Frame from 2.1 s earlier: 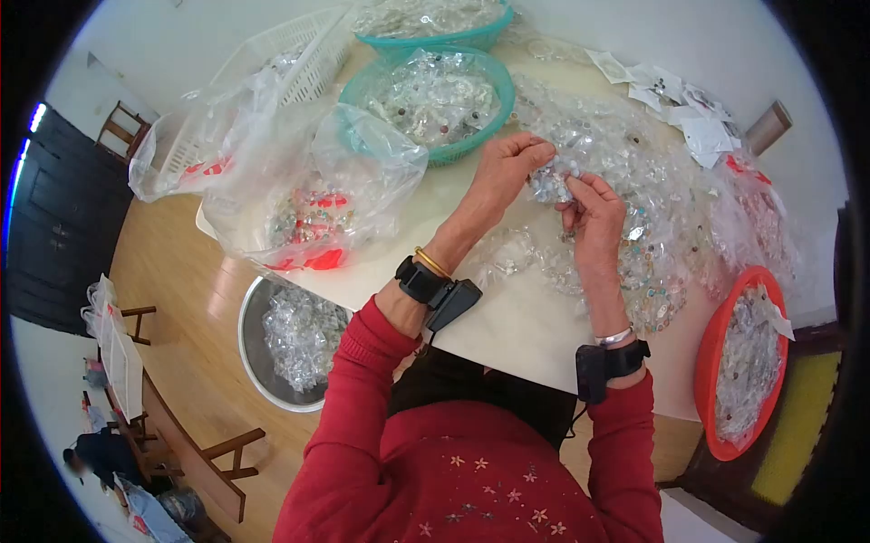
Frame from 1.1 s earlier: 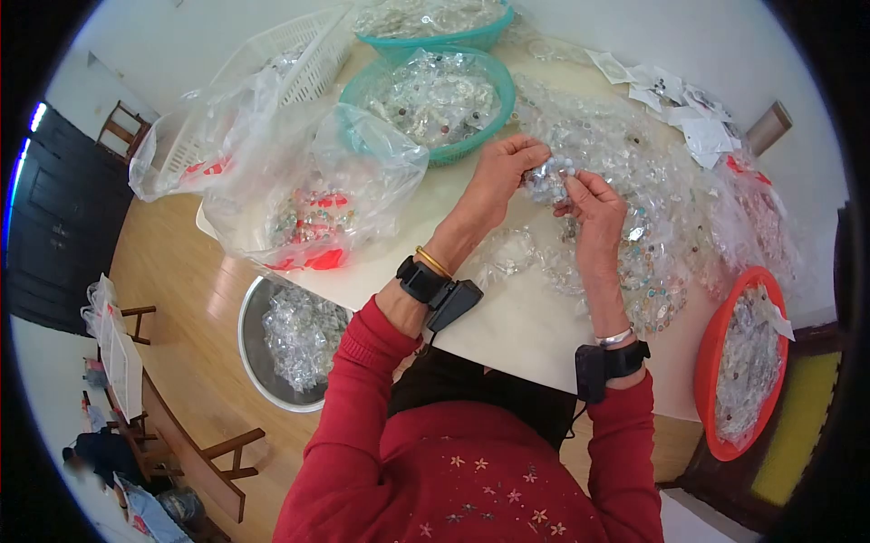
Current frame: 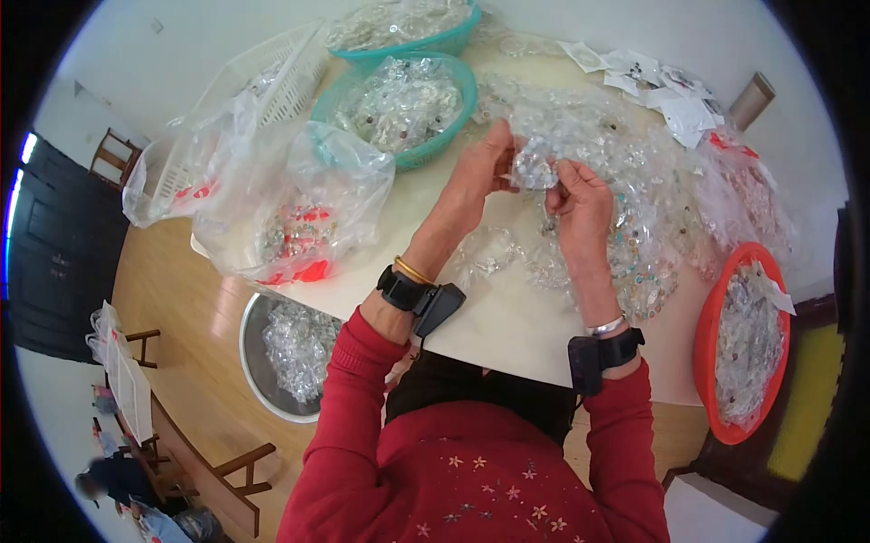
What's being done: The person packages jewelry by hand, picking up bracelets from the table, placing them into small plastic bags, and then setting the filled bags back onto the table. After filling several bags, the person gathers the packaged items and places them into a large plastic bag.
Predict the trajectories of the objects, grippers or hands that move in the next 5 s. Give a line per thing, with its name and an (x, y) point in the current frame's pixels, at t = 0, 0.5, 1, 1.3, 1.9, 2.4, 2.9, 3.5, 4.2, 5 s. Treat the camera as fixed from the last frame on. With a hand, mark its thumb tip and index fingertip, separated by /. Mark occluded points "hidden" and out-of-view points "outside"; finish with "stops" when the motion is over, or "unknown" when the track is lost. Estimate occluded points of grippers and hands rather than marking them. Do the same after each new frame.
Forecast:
bagged clear bead bracelet: (489, 252) (489, 252) (489, 252) (489, 252) (493, 250) (499, 240) (507, 199) (458, 154) (401, 109) hidden
left hand: (519, 138)/(527, 147) (522, 151)/(527, 157) (487, 97)/(497, 98) (488, 229)/(488, 214) (481, 236)/(473, 220) (485, 217)/(483, 213) (486, 187)/(486, 171) (432, 146)/(425, 132) (376, 119)/(366, 108) (529, 182)/(526, 169)
right hand: (564, 162)/(555, 164) (541, 171)/(538, 173) (566, 169)/(566, 160) (567, 170)/(566, 161) (561, 170)/(561, 163) (562, 172)/(561, 164) (512, 185)/(509, 191) (508, 192)/(509, 203) unknown

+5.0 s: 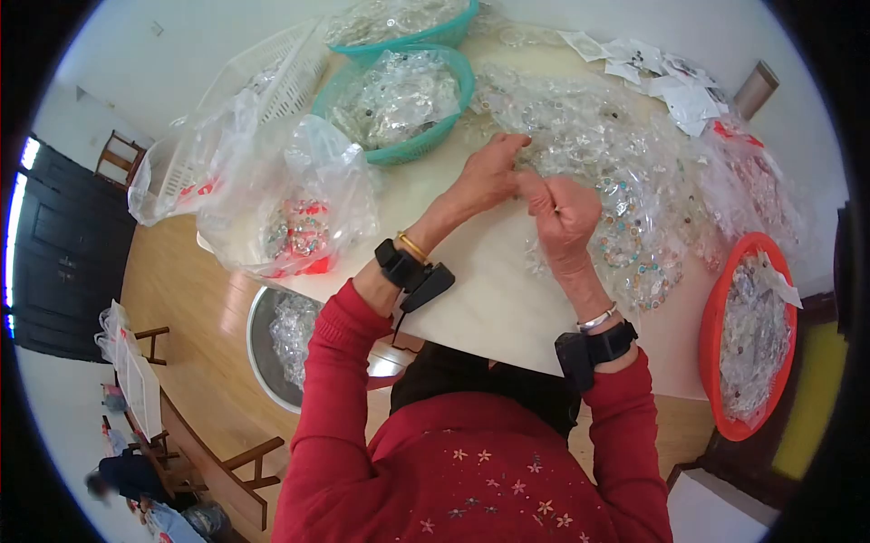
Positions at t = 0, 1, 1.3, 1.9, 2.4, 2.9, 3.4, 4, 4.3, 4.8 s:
bagged crystal bracelet: (538, 156) (556, 179) (546, 163) hidden hidden hidden hidden hidden hidden hidden
bagged bracelet with clear and dark beads: hidden (551, 254) (551, 254) (551, 254) (540, 211) (526, 166) (540, 196) stops
left hand: (528, 171)/(525, 158) (545, 167)/(543, 168) (531, 157)/(529, 159) (539, 202)/(542, 187) (555, 271)/(562, 235) (529, 154)/(535, 156) (528, 156)/(543, 178) (536, 174)/(543, 173) (532, 171)/(541, 176) (532, 172)/(543, 182)
right hand: (522, 178)/(529, 188) (569, 179)/(565, 189) (569, 177)/(568, 194) (609, 165)/(600, 187) (631, 165)/(619, 183) (599, 164)/(590, 171) (559, 183)/(560, 182) (553, 185)/(546, 197) (554, 187)/(548, 198) (544, 201)/(547, 205)

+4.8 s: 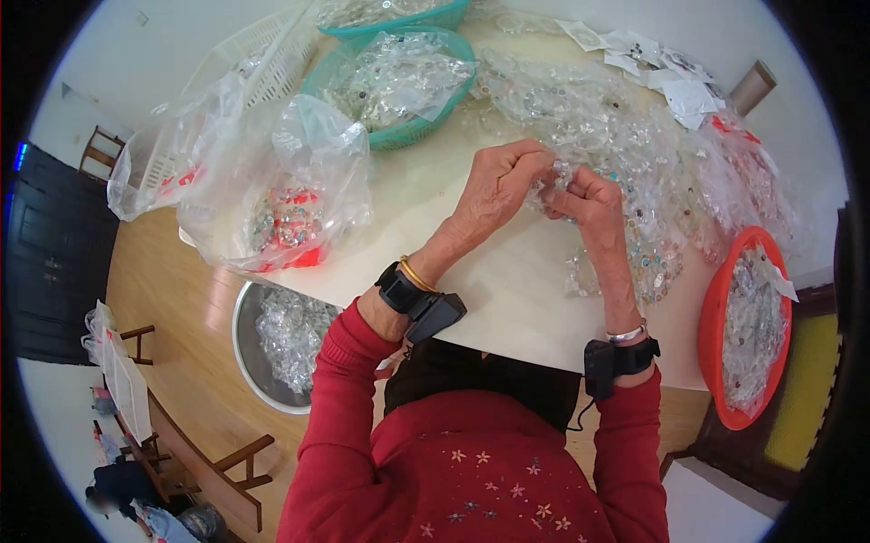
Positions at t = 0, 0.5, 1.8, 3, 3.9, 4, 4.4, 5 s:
bagged bracelet with clear and dark beads: (553, 181) (551, 177) (527, 160) (403, 74) hidden hidden hidden hidden
bagged gray bead bracelet: hidden hidden hidden hidden hidden hidden (542, 124) (557, 167)
left hand: (542, 159)/(551, 169) (537, 152)/(548, 162) (512, 133)/(528, 142) (367, 52)/(384, 56) (541, 103)/(541, 73) (544, 135)/(552, 97) (527, 126)/(523, 115) (532, 152)/(540, 166)
right hand: (551, 189)/(553, 193) (551, 197)/(555, 194) (557, 186)/(551, 180) (594, 158)/(579, 175) (590, 161)/(573, 176) (590, 161)/(574, 175) (589, 161)/(573, 170) (570, 172)/(563, 178)

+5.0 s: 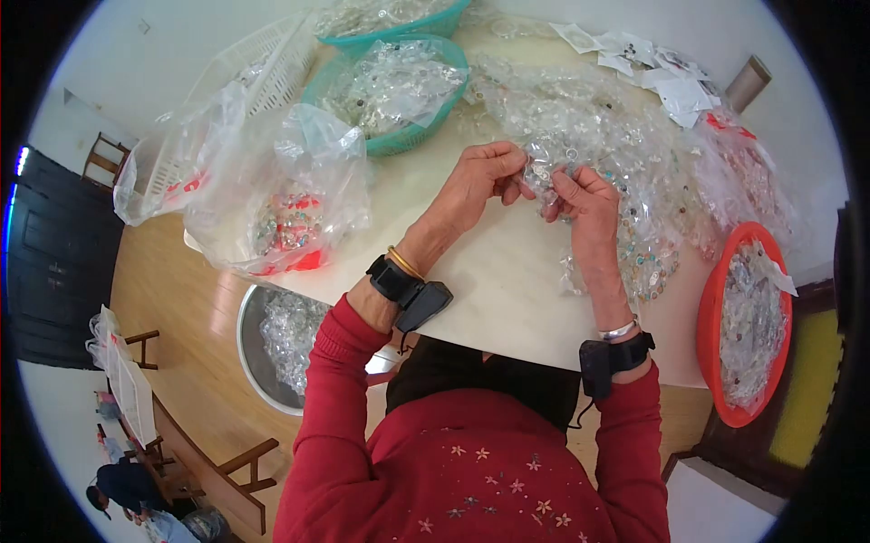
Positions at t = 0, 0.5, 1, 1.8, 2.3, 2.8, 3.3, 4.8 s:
bagged gray bead bracelet: (546, 168) (575, 189) (567, 191) (461, 172) stops
bagged translucent bead bracelet: hidden hidden hidden hidden (545, 113) (550, 152) (556, 166) (548, 186)
left hand: (522, 155)/(531, 168) (531, 182)/(542, 166) (529, 182)/(550, 171) (516, 103)/(529, 85) (529, 102)/(534, 102) (529, 161)/(538, 141) (526, 151)/(536, 140) (541, 154)/(547, 163)
right hand: (560, 173)/(554, 179) (574, 171)/(572, 160) (579, 175)/(583, 157) (587, 172)/(578, 161) (579, 173)/(571, 164) (573, 177)/(575, 139) (561, 174)/(563, 151) (555, 177)/(551, 168)

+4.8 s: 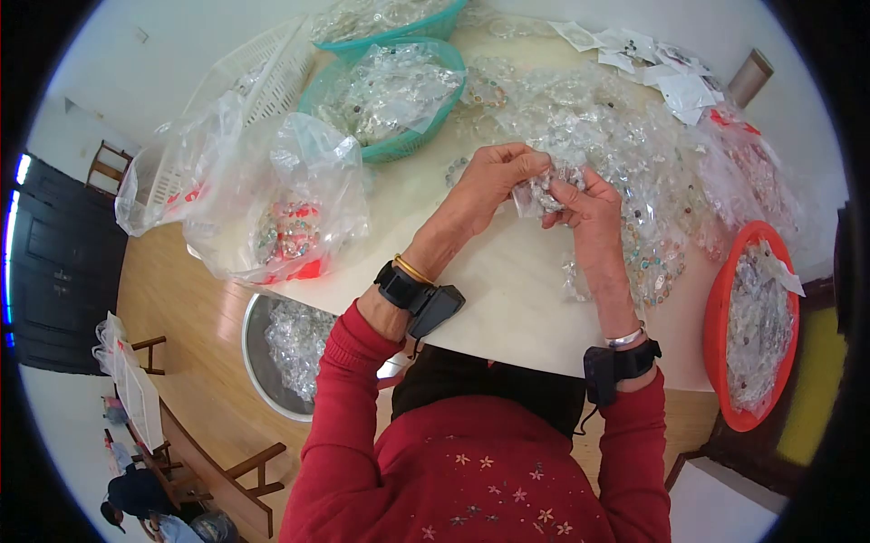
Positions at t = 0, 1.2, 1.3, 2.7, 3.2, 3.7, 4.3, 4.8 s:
bagged translucent bead bracelet: (549, 190) (554, 190) (553, 187) (573, 189) (569, 152) (556, 152) hidden hidden
left hand: (541, 157)/(547, 167) (540, 157)/(545, 174) (536, 147)/(547, 168) (548, 163)/(555, 175) (535, 143)/(543, 164) (513, 133)/(520, 152) outside (549, 92)/(529, 88)
right hand: (556, 181)/(552, 172) (563, 178)/(561, 173) (570, 175)/(568, 172) (577, 172)/(575, 167) (586, 168)/(580, 162) (587, 156)/(578, 154) (616, 180)/(611, 180) (615, 178)/(610, 178)

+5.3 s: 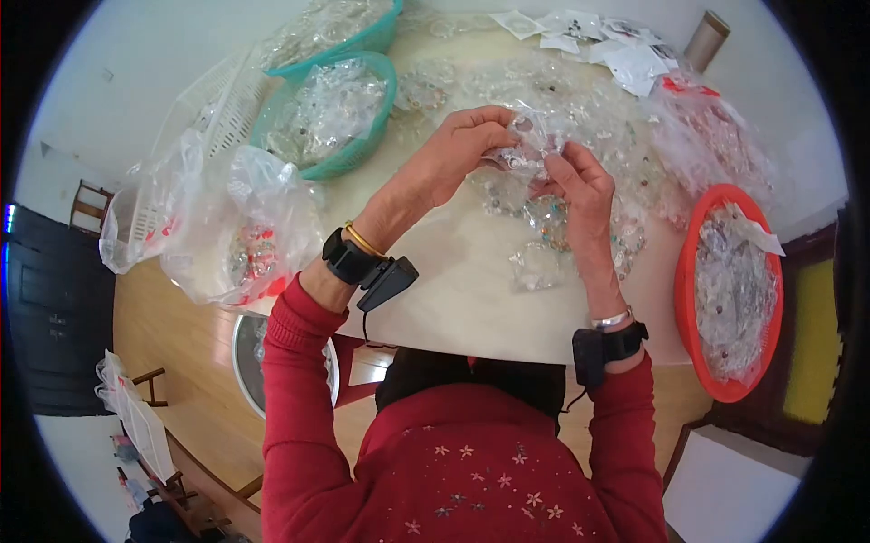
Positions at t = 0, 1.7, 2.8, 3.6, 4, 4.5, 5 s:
bagged multicolor bead bracelet: (426, 87) (448, 106) (243, 217) hidden hidden hidden hidden
large clear plastic bag with red print: (247, 228) (247, 228) (247, 228) (226, 227) (221, 220) (289, 192) (268, 208)
left hand: (509, 129)/(524, 133) (462, 100)/(456, 90) (242, 250)/(247, 247) (265, 183)/(263, 173) (273, 175)/(266, 171) (273, 175)/(274, 165) (228, 212)/(225, 199)
right hand: (558, 152)/(550, 148) (571, 146)/(554, 155) (551, 156)/(543, 161) (254, 189)/(262, 185) (278, 205)/(283, 205) (341, 194)/(331, 198) (376, 175)/(363, 192)

